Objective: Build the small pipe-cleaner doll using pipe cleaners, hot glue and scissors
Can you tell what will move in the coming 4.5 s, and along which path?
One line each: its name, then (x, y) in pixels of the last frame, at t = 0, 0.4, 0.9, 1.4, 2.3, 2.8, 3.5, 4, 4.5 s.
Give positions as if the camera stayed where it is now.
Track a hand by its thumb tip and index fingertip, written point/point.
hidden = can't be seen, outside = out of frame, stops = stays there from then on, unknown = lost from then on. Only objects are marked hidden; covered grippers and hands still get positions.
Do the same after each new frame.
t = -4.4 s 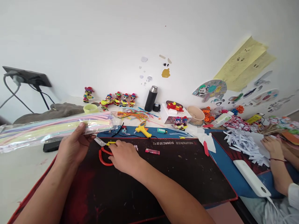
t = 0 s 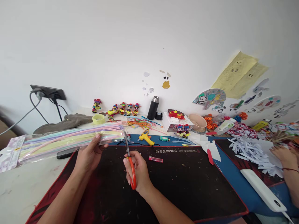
clear plastic pipe-cleaner bag: (61, 142) (60, 143) (62, 143) (65, 142) (69, 141) (74, 141) (75, 140) (79, 138) (79, 138)
bundle of pastel pipe cleaners: (70, 140) (69, 141) (71, 141) (72, 141) (76, 141) (81, 140) (81, 140) (85, 139) (85, 139)
red and yellow scissors: (129, 159) (129, 159) (130, 159) (132, 159) (132, 159) (134, 156) (134, 157) (136, 156) (137, 156)
left hand: (102, 133)/(99, 133) (103, 134)/(100, 133) (104, 134)/(100, 129) (107, 135)/(104, 131) (108, 136)/(106, 135) (113, 139)/(111, 137) (113, 139)/(111, 137) (115, 140)/(113, 144) (116, 142)/(114, 145)
right hand: (121, 159)/(125, 158) (126, 158)/(123, 157) (129, 158)/(124, 157) (128, 153)/(126, 158) (134, 155)/(124, 158) (133, 150)/(127, 156) (135, 150)/(126, 156) (139, 150)/(129, 156) (137, 149)/(130, 157)

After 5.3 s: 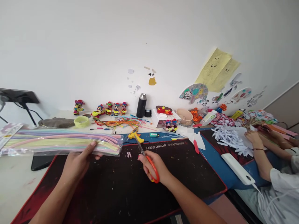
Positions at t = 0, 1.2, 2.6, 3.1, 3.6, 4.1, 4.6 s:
clear plastic pipe-cleaner bag: (58, 142) (76, 141) (77, 143) (80, 143) (83, 143) (69, 146) (82, 142)
bundle of pastel pipe cleaners: (65, 143) (85, 143) (85, 143) (87, 143) (89, 144) (91, 153) (103, 162)
red and yellow scissors: (146, 158) (164, 159) stops
left hand: (99, 142)/(96, 145) (100, 140)/(103, 142) (102, 141)/(102, 140) (105, 143)/(105, 144) (89, 137)/(100, 135) (77, 140)/(83, 133) (95, 140)/(100, 136)
right hand: (139, 155)/(139, 162) (127, 151)/(125, 150) (121, 156)/(123, 141) (121, 156)/(120, 151) (121, 160)/(125, 163) (128, 165)/(128, 165) (109, 171)/(113, 155)

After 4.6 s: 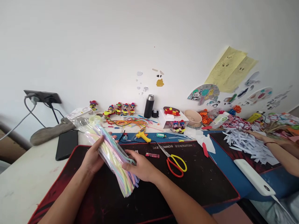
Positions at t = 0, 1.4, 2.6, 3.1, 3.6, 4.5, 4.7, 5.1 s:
clear plastic pipe-cleaner bag: (96, 138) (77, 116) (89, 133) (93, 134) (97, 137) (98, 141) stops
bundle of pastel pipe cleaners: (114, 157) (156, 142) (133, 115) (134, 122) (134, 117) (136, 115) stops
left hand: (107, 137)/(111, 133) (96, 134)/(97, 131) (106, 143)/(107, 139) (108, 149)/(110, 147) (109, 152)/(110, 150) (106, 159)/(109, 152) stops
right hand: (120, 165)/(122, 151) (157, 149)/(153, 151) (144, 121)/(142, 117) (137, 128)/(136, 122) (138, 119)/(138, 118) (139, 113)/(139, 111) (138, 116)/(138, 115) (140, 116)/(140, 115)

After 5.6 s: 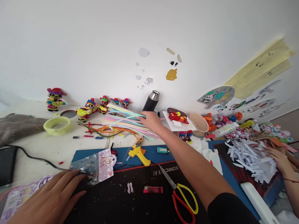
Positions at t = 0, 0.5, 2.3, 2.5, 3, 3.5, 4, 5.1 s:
clear plastic pipe-cleaner bag: (58, 178) (56, 181) (49, 121) (69, 149) stops
red lighter: (153, 190) (153, 190) (153, 190) (153, 190) (152, 188) (158, 188) (149, 182) (147, 181)
small blue and red doll: hidden hidden (115, 158) (115, 158) (115, 158) (115, 158) (114, 159) (116, 191)
left hand: (80, 191)/(85, 177) (79, 192)/(85, 179) (70, 113)/(71, 108) (73, 114)/(73, 107) (134, 195)/(136, 198) (150, 196)/(150, 196) (119, 168)/(118, 159) (120, 197)/(120, 177)
right hand: (138, 117)/(138, 116) (140, 122)/(137, 121) (129, 209)/(123, 213) (130, 213)/(123, 214) (164, 195)/(153, 194) (168, 200)/(158, 200) (152, 199)/(146, 192) (151, 193)/(145, 187)

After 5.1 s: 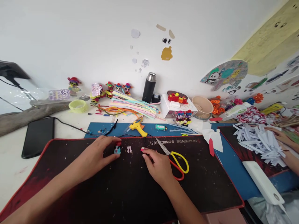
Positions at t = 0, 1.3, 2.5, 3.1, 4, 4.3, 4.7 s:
small blue and red doll: (117, 149) (118, 154) (117, 155) (117, 155) (116, 157) stops
small pink pipe-cleaner piece: (130, 149) (130, 149) (130, 149) (129, 151) (126, 158) stops
left hand: (119, 151)/(120, 141) (120, 159)/(121, 146) (118, 159)/(120, 148) (119, 160)/(121, 147) (126, 155)/(129, 156) (127, 155)/(126, 158) (125, 154)/(123, 157)
right hand: (145, 155)/(140, 151) (145, 154)/(141, 153) (132, 151)/(132, 149) (131, 152)/(131, 153) (126, 157)/(130, 159) (130, 156)/(130, 159) (129, 157)/(130, 160)

